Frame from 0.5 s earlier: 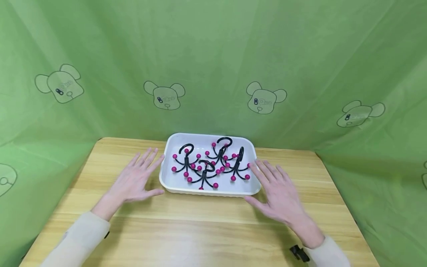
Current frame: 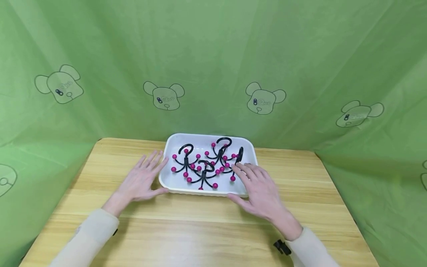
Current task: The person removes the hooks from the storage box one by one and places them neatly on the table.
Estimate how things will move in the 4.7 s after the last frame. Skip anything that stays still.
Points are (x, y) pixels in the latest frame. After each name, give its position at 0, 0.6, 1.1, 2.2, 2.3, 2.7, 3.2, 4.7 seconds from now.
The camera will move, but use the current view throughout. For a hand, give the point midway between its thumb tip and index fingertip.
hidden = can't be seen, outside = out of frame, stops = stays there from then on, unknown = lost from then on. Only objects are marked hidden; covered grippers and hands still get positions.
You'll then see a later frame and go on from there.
black hook with pink balls: (204, 176) (204, 176) (204, 176) (204, 176) (204, 176) (204, 176) (205, 172) (200, 194)
right hand: (240, 178) (224, 173) (219, 168) (219, 164) (219, 164) (218, 163) (219, 160) (214, 177)

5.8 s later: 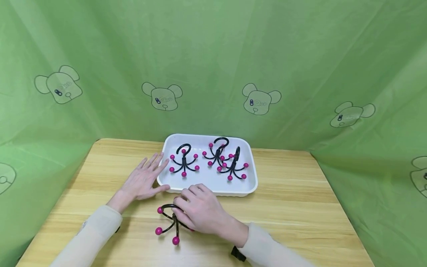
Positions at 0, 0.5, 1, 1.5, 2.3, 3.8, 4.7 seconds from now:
black hook with pink balls: (175, 218) (167, 223) stops
right hand: (186, 206) (177, 212) (175, 211) (176, 210) (181, 193) (195, 150) (193, 147)

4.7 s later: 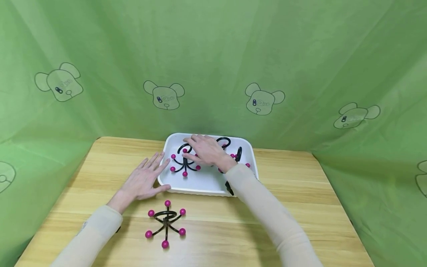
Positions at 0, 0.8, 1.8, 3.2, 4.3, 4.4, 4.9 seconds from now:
black hook with pink balls: (185, 161) (185, 161) (186, 161) (191, 163) (201, 184) (203, 188) (209, 201)
right hand: (194, 147) (197, 147) (199, 148) (205, 151) (218, 171) (219, 174) (227, 188)

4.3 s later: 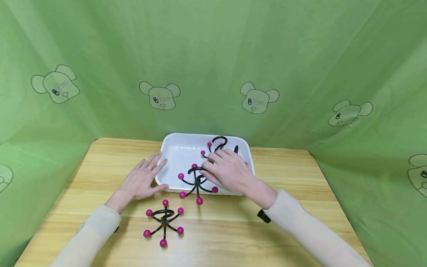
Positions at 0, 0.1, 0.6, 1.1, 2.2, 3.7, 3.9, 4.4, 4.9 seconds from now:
black hook with pink balls: (197, 182) (199, 185) (205, 198) (207, 209) (205, 221) stops
right hand: (214, 170) (216, 172) (222, 185) (225, 197) (222, 211) (236, 183) (239, 176) (243, 163) (245, 155)

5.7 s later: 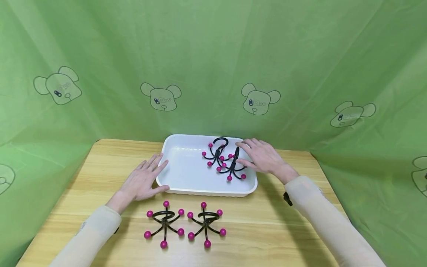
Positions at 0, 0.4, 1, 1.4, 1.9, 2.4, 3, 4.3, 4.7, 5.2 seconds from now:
black hook with pink balls: (234, 165) (234, 165) (233, 165) (233, 166) (232, 166) (234, 165) (237, 166) (246, 200) (249, 211) (249, 224)
right hand: (246, 152) (246, 152) (247, 152) (249, 152) (250, 153) (251, 152) (255, 152) (265, 185) (268, 198) (270, 211)

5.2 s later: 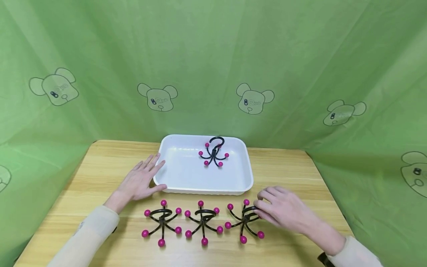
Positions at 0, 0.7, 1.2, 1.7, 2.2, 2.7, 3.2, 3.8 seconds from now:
right hand: (265, 207) (263, 212) (263, 213) (260, 204) (256, 180) (247, 163) (240, 153) (237, 146)

